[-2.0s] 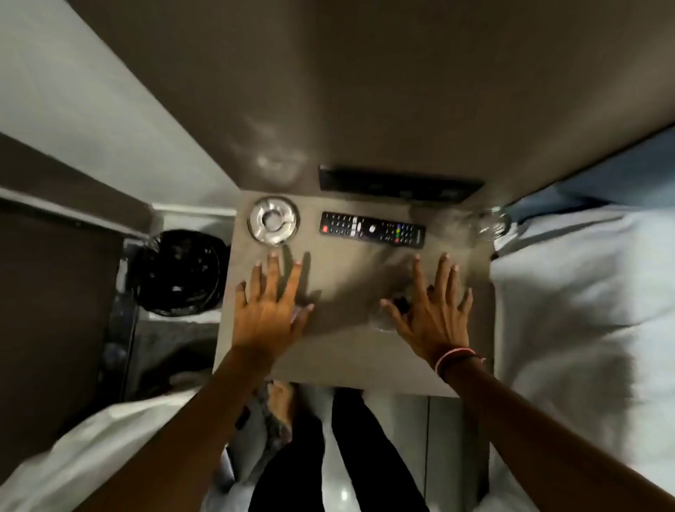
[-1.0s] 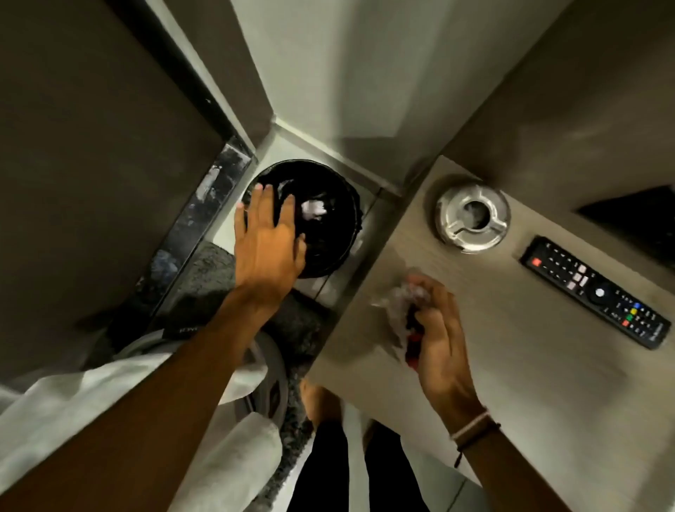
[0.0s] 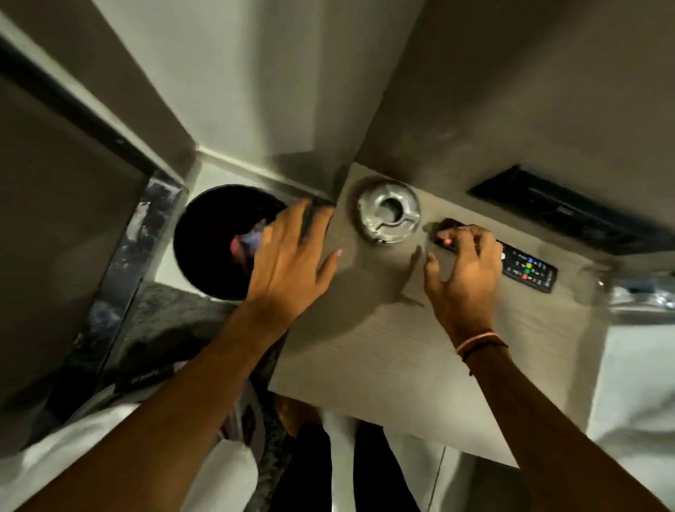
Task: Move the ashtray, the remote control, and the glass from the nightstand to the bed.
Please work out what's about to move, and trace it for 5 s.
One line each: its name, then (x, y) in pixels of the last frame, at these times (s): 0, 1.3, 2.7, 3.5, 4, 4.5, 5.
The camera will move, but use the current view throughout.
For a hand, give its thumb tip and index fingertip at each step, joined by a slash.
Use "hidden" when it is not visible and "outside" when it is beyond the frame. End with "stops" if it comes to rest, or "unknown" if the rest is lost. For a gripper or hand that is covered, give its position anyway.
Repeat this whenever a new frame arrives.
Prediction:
round steel ashtray: (388, 211) outside outside outside outside outside hidden
black remote control: (496, 255) outside hidden hidden outside outside hidden
clear drinking glass: (622, 290) (622, 290) (622, 290) outside outside outside hidden
left hand: (335, 249)/(320, 213) outside outside outside outside outside outside
right hand: (429, 255)/(451, 237) outside outside outside outside outside outside/(579, 459)

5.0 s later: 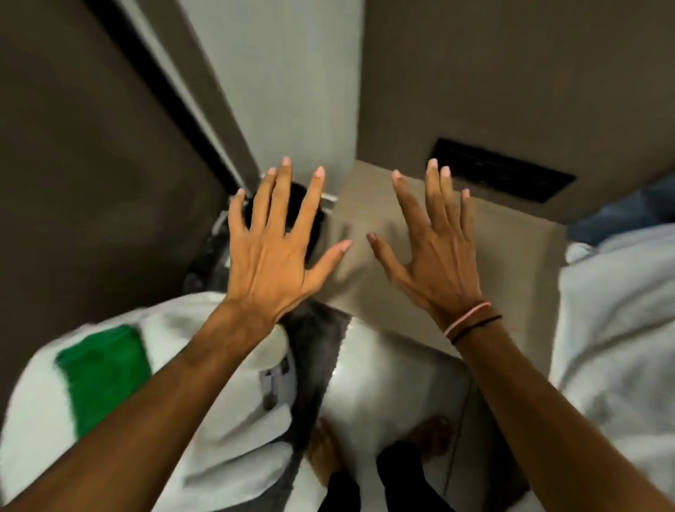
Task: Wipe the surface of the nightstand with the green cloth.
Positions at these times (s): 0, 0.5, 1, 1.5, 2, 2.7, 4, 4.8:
green cloth: (103, 375) (103, 375) (145, 351) (472, 314) (509, 340) (508, 219) (443, 194) (358, 241)
left hand: (343, 239)/(315, 178) (86, 383)/(20, 386) (119, 386)/(140, 364) (440, 306)/(433, 279) (478, 378)/(485, 342) (489, 235)/(494, 215) (421, 209)/(417, 185) (341, 265)/(330, 246)
right hand: (372, 234)/(400, 174) (107, 372)/(138, 314) (190, 321)/(198, 304) (505, 329)/(520, 318) (507, 365)/(516, 348) (511, 233)/(522, 221) (433, 209)/(449, 196) (353, 265)/(363, 248)

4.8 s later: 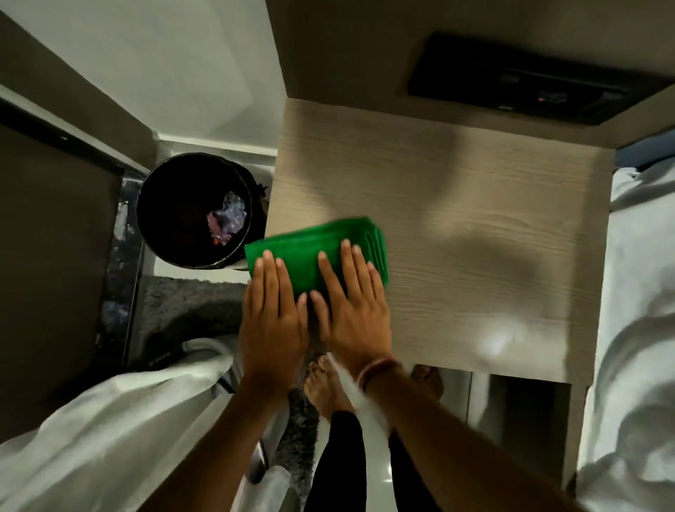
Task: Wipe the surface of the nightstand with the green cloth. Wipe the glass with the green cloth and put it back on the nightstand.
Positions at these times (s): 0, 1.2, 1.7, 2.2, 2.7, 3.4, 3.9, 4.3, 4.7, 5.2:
clear drinking glass: hidden outside outside outside outside (466, 309) (451, 278) (449, 261) (476, 257) (485, 243)
green cloth: (316, 259) (397, 259) (397, 259) (397, 259) (397, 259) (312, 236) (382, 215) (530, 220) (577, 261) (614, 212)
left hand: (299, 293)/(274, 263) (665, 237)/outside outside outside (421, 292)/(416, 241) (320, 247)/(330, 208) (338, 226)/(360, 186) (438, 237)/(469, 205) (442, 276)/(498, 271) (483, 232)/(540, 209)
right hand: (317, 292)/(325, 255) outside outside outside outside (488, 276)/(435, 279) (469, 246)/(418, 245) (485, 226)/(436, 227) (492, 238)/(467, 241) (523, 213)/(474, 202)

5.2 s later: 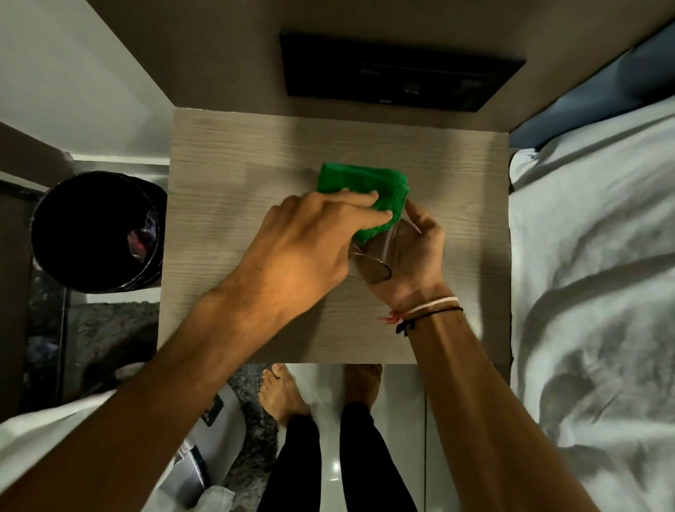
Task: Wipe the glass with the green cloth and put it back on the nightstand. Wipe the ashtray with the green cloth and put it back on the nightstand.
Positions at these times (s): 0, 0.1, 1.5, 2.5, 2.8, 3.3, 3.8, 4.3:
clear drinking glass: (374, 234) (377, 228) (356, 216) (379, 180) (477, 154) (499, 137) (494, 138) (489, 138)
green cloth: (363, 198) (359, 223) (324, 176) (176, 233) (244, 227) (394, 193) outside outside
left hand: (341, 226)/(392, 197) (322, 255)/(380, 238) (308, 215)/(353, 178) (186, 286)/(235, 228) (231, 284)/(274, 235) (328, 231)/(375, 198) outside outside
right hand: (404, 202)/(361, 195) (401, 206)/(359, 202) (378, 201)/(353, 195) (410, 160)/(373, 171) (463, 143)/(524, 147) (483, 139)/(543, 128) outside outside

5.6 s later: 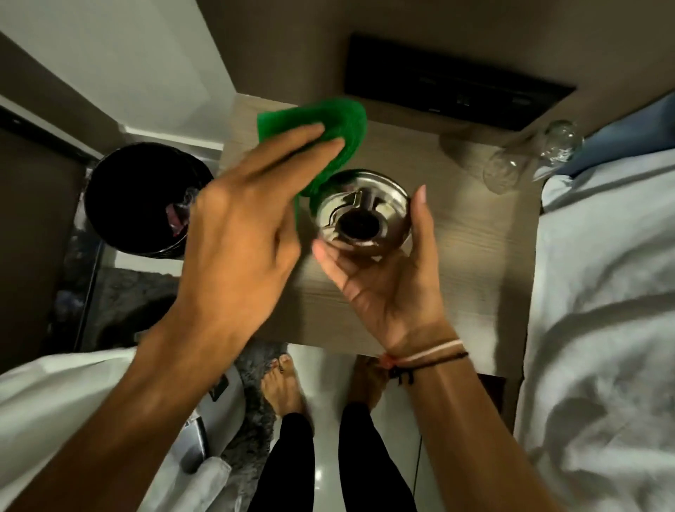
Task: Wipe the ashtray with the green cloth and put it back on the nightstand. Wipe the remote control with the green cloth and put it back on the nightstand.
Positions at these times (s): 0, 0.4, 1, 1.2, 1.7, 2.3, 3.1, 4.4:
round steel ashtray: (361, 213) (359, 220) (367, 185) (320, 182) (279, 133) (284, 141) (286, 129) (286, 129)
black remote control: outside outside outside outside outside outside outside (547, 304)
green cloth: (313, 137) (332, 134) (310, 225) (238, 224) (230, 227) (250, 140) outside outside
left hand: (279, 203)/(326, 142) (323, 199)/(359, 144) (254, 264)/(317, 231) (196, 264)/(249, 224) (200, 270)/(239, 227) (234, 182)/(275, 139) (625, 235)/outside (638, 194)/outside
right hand: (407, 195)/(345, 199) (410, 209)/(341, 197) (412, 173)/(352, 176) (361, 173)/(327, 178) (318, 119)/(308, 143) (312, 132)/(321, 151) outside (641, 285)/(606, 227)

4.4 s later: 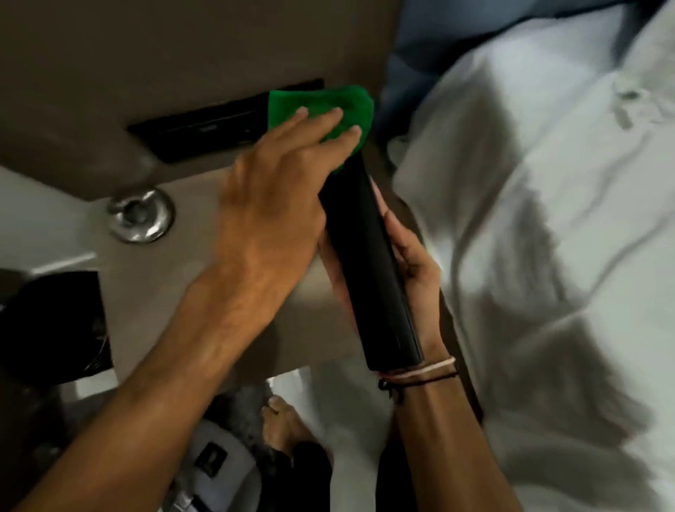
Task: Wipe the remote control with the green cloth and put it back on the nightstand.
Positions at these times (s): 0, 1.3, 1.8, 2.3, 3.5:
black remote control: (369, 259) (288, 221) (275, 202) (264, 185) (264, 185)
green cloth: (321, 121) (232, 239) (128, 283) (107, 281) outside
left hand: (302, 165)/(350, 118) (215, 313)/(262, 259) (108, 323)/(144, 258) (100, 328)/(113, 255) outside
right hand: (372, 220)/(346, 185) (276, 189)/(274, 203) unknown

